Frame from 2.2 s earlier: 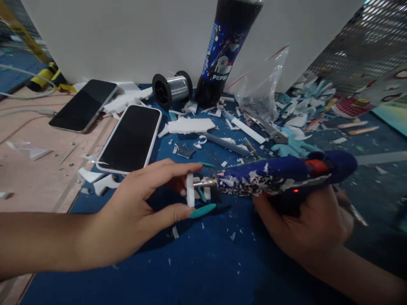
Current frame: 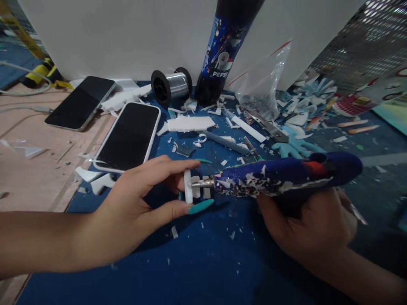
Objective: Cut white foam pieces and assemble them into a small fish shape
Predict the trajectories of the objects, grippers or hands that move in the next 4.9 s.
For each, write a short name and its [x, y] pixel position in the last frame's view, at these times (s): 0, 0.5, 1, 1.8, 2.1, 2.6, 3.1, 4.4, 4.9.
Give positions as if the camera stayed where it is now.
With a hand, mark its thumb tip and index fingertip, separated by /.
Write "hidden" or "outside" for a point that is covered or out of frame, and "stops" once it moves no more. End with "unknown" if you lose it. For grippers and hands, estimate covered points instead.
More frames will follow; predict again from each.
blue hot glue gun: [291, 175] [301, 154] [354, 153] [380, 147] [346, 163] [355, 182] stops
small white foam strip: [188, 186] [182, 177] [186, 179] [183, 182] [183, 183] [186, 184] [194, 202] [227, 219] [227, 219]
left hand: [188, 197]/[201, 164] [184, 188]/[197, 151] [184, 190]/[202, 154] [187, 195]/[200, 161] [187, 196]/[203, 165] [188, 198]/[206, 162] [195, 231]/[221, 187] outside/[187, 289] [195, 299]/[208, 267]
right hand: [258, 182]/[268, 159] [271, 168]/[301, 175] [337, 155]/[344, 163] [342, 171]/[350, 164] [331, 181]/[338, 172] [366, 150]/[403, 161] [208, 181]/[219, 199] [215, 201]/[245, 212] [216, 200]/[246, 212]

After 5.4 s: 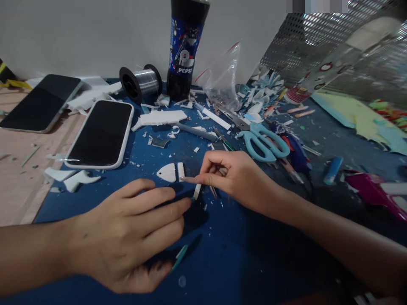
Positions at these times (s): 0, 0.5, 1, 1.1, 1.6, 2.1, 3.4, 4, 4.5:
small white foam strip: [197, 191] [197, 191] [197, 186] [196, 186] [192, 184] [191, 184] [189, 179] stops
left hand: [170, 248]/[184, 225] [170, 240]/[184, 223] [166, 192]/[159, 148] [167, 192]/[160, 147] [169, 187]/[165, 152] [168, 183]/[166, 153] [166, 182]/[164, 156] [165, 186]/[163, 160] [168, 186]/[165, 160]
right hand: [186, 179]/[206, 182] [213, 196]/[209, 166] [208, 198]/[206, 172] [208, 197]/[206, 174] [205, 197]/[198, 172] [203, 196]/[200, 170] [202, 190]/[201, 169] [202, 167]/[206, 176] [199, 170]/[209, 183]

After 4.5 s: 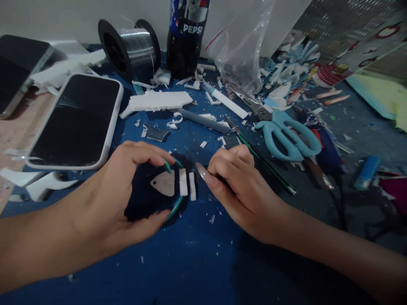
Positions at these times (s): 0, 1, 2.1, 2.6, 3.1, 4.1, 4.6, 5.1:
right hand: [207, 174]/[219, 191] [206, 179]/[222, 198] [206, 180]/[218, 197] [204, 180]/[217, 195] [208, 179]/[221, 196] [206, 203]/[212, 172] [206, 198]/[212, 172] [205, 198]/[209, 176]

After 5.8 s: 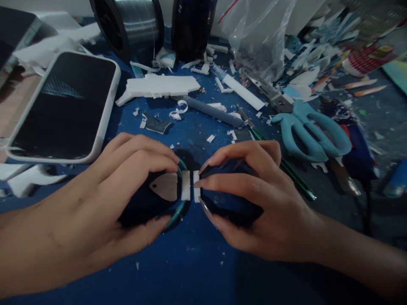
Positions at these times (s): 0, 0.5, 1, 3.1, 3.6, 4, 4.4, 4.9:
small white foam strip: [196, 187] [197, 187] [197, 186] [197, 186] [197, 186] [197, 186] [201, 182] [203, 174]
white foam fish head with one rib: [170, 186] [170, 186] [170, 186] [171, 187] [170, 187] [170, 186] [174, 185] [181, 184]
left hand: [168, 204]/[178, 171] [167, 204]/[177, 171] [166, 207]/[175, 174] [160, 215]/[164, 178] [170, 212]/[174, 178] [167, 214]/[175, 169] [166, 209]/[172, 162] [178, 208]/[174, 152]
right hand: [209, 196]/[202, 188] [210, 194]/[203, 186] [212, 196]/[215, 191] [209, 196]/[209, 177] [209, 196]/[212, 164] [212, 199]/[216, 163] [210, 203]/[222, 162] [208, 203]/[217, 157]

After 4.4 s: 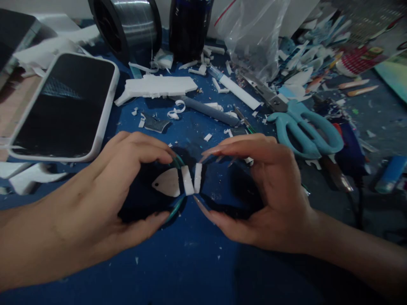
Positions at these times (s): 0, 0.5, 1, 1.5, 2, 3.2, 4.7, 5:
small white foam strip: [198, 178] [200, 171] [199, 168] [199, 167] [199, 165] [199, 178] [195, 176] [195, 176]
white foam fish head with one rib: [172, 182] [179, 181] [177, 179] [176, 177] [176, 175] [170, 179] hidden [168, 177]
left hand: [165, 205]/[170, 159] [176, 205]/[171, 150] [180, 188]/[184, 146] [180, 187]/[181, 146] [175, 184]/[172, 146] [170, 193]/[170, 152] unknown
right hand: [207, 199]/[217, 158] [205, 199]/[213, 153] [214, 197]/[214, 153] [210, 191]/[218, 146] [208, 190]/[213, 139] [211, 204]/[214, 140] [210, 201]/[207, 143] [211, 201]/[210, 141]

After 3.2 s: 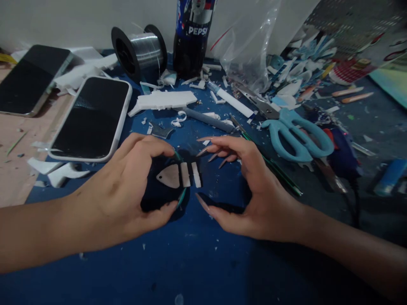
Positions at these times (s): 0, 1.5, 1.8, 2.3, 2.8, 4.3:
right hand: [208, 198]/[208, 143] [208, 197]/[203, 146] [209, 197]/[205, 144] [219, 249]/[194, 178] [210, 281]/[182, 182] outside/[172, 190]

